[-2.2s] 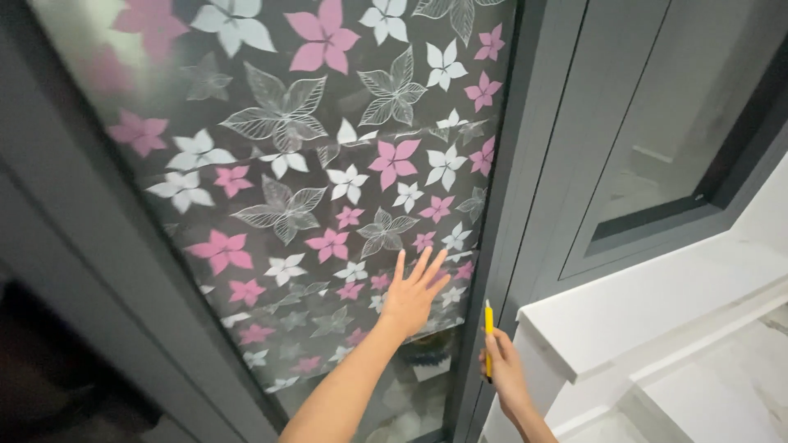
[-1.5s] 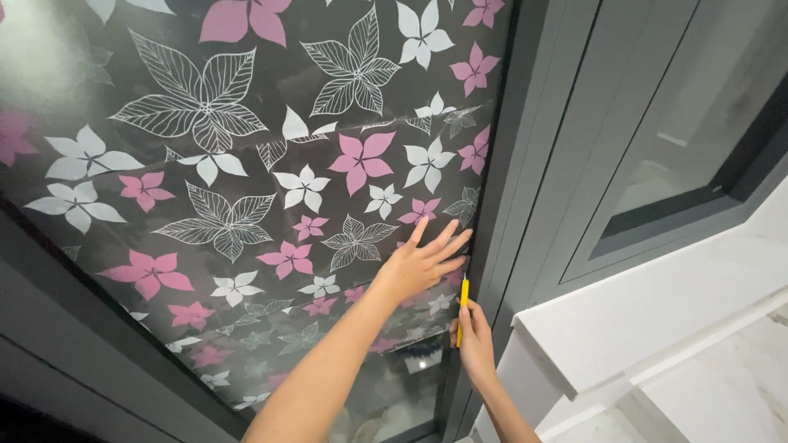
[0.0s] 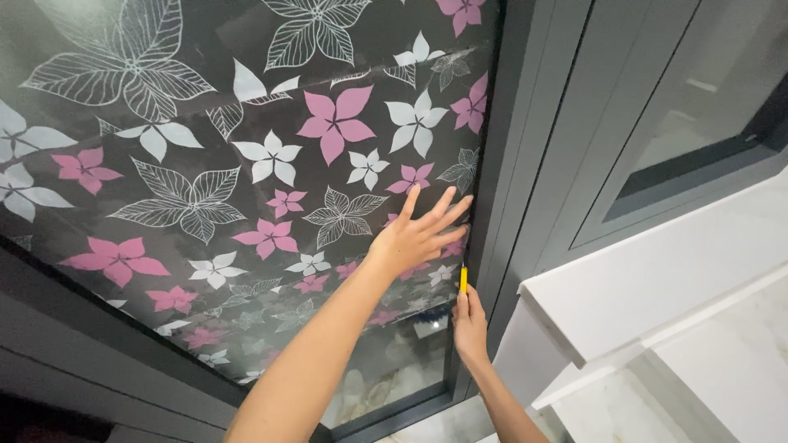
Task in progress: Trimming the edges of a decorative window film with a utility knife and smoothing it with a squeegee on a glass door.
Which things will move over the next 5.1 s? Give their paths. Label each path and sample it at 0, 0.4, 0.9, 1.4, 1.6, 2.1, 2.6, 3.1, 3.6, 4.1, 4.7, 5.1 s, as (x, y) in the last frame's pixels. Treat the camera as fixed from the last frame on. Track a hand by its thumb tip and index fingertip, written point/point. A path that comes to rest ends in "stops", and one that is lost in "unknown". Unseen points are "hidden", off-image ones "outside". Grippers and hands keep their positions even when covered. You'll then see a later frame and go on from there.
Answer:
yellow utility knife: (463, 288) (468, 287) (468, 264) (464, 265) (464, 276) (469, 282) (470, 266) (468, 262) (466, 268) (482, 270) (509, 262) (499, 245)
right hand: (465, 293)/(455, 284) (470, 295)/(463, 282) (470, 273)/(460, 264) (466, 273)/(456, 267) (466, 284)/(456, 278) (472, 291)/(464, 283) (473, 276)/(462, 268) (470, 272)/(459, 266) (468, 276)/(460, 268) (481, 278)/(470, 273) (477, 258)/(496, 262) (477, 247)/(486, 251)

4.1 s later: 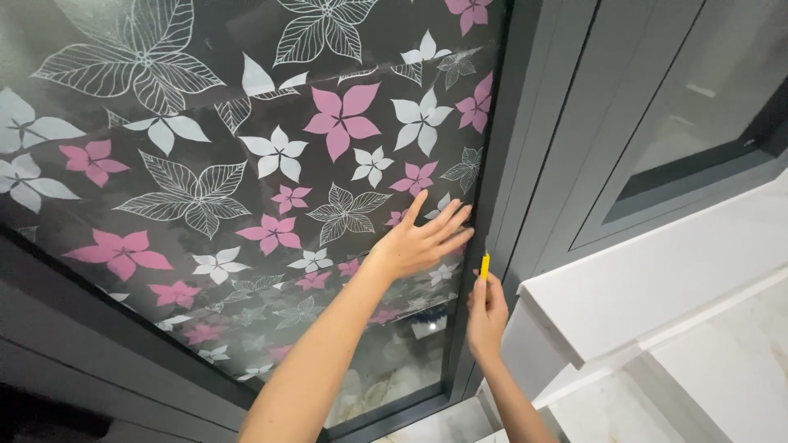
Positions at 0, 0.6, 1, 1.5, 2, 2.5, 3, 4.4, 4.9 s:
yellow utility knife: (484, 272) (511, 264) (502, 247) (499, 265) (515, 346) (372, 441) outside hidden hidden
left hand: (440, 235)/(474, 225) (439, 252)/(467, 234) (440, 239)/(477, 220) (425, 297)/(453, 277) (393, 419)/(377, 391) outside outside outside outside
right hand: (483, 280)/(472, 275) (479, 260)/(498, 264) (479, 249)/(488, 253) (482, 268)/(487, 272) (498, 349)/(501, 366) outside outside unknown

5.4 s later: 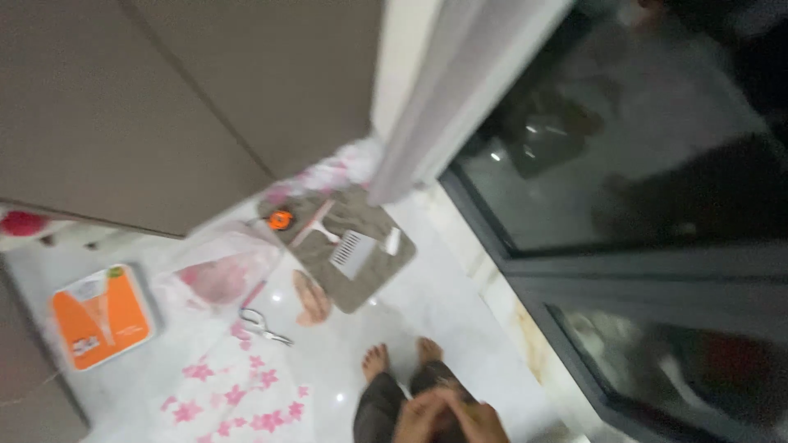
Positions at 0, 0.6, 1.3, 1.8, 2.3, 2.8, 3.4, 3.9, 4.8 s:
yellow utility knife: hidden (546, 389) (542, 399) outside outside outside outside outside outside
left hand: (442, 395)/(452, 393) (548, 400)/(552, 384) (553, 408)/(552, 395) (608, 385)/(626, 384) outside outside outside outside outside
right hand: (445, 393)/(437, 391) (564, 392)/(550, 441) (545, 404)/(524, 399) outside outside outside outside outside outside

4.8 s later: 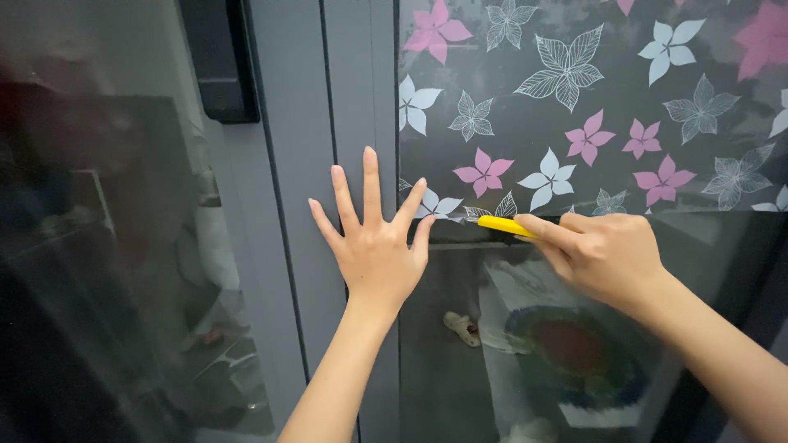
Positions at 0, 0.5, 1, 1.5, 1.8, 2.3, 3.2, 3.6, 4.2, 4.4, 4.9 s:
yellow utility knife: (507, 226) (540, 196) (464, 140) (473, 142) (476, 146) (471, 143) (487, 184) (496, 231) (480, 229) (485, 227) (505, 236)
left hand: (428, 210)/(425, 181) (449, 227)/(445, 208) (449, 220)/(453, 220) (446, 227)/(454, 219) (454, 222)/(455, 215) (452, 212)/(456, 212) (435, 246)/(434, 245) (429, 204)/(429, 199) (429, 209)/(422, 207) stops
right hand: (538, 230)/(523, 220) (560, 211)/(555, 190) (483, 165)/(468, 127) (483, 163)/(470, 127) (484, 166)/(470, 128) (484, 164)/(471, 127) (495, 201)/(478, 173) (503, 243)/(487, 222) (499, 239)/(475, 222) (502, 239)/(483, 222) (521, 244)/(505, 228)

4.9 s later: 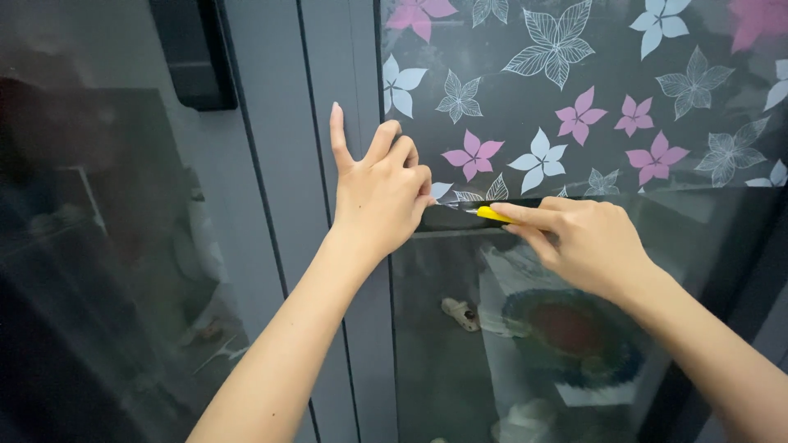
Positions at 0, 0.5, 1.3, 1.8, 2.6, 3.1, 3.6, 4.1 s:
yellow utility knife: (501, 217) (514, 206) (497, 210) (500, 208) (519, 209) (497, 210) (499, 206) (525, 206)
left hand: (426, 194)/(422, 190) (446, 210)/(447, 198) (446, 205)/(444, 203) (445, 207)/(442, 203) (451, 201)/(456, 198) (447, 211)/(443, 210) (443, 214)/(440, 212) (452, 214)/(448, 211)
right hand: (517, 224)/(501, 209) (524, 219)/(510, 197) (513, 219)/(494, 209) (518, 219)/(497, 208) (522, 217)/(509, 198) (514, 216)/(498, 200) (514, 217)/(499, 200) (532, 217)/(520, 195)

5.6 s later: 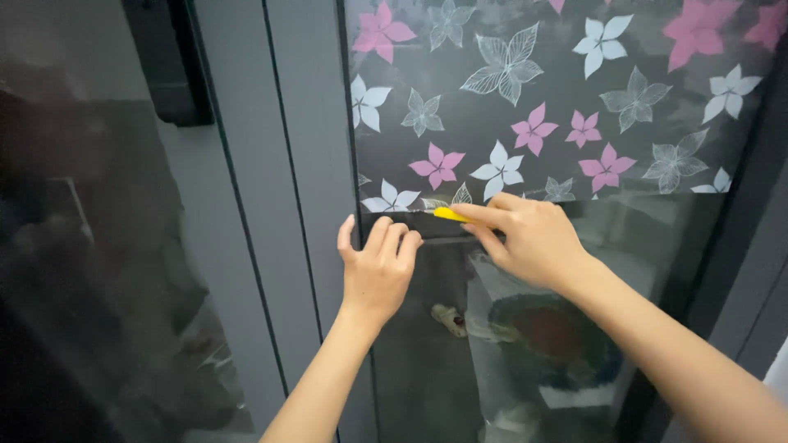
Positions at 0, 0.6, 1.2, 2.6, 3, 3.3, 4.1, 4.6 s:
yellow utility knife: (459, 217) (439, 213) (437, 214) (456, 210) (461, 211) (462, 210) (429, 132) (429, 138)
left hand: (416, 236)/(411, 239) (404, 239)/(396, 204) (405, 243)/(396, 203) (405, 243)/(395, 204) (405, 242)/(395, 203) (411, 226)/(401, 197) (427, 204)/(422, 206) (426, 211)/(424, 205)
right hand: (472, 224)/(457, 208) (457, 223)/(435, 208) (457, 225)/(434, 212) (475, 217)/(456, 206) (479, 217)/(463, 207) (481, 217)/(461, 205) (449, 142)/(427, 112) (443, 145)/(429, 119)

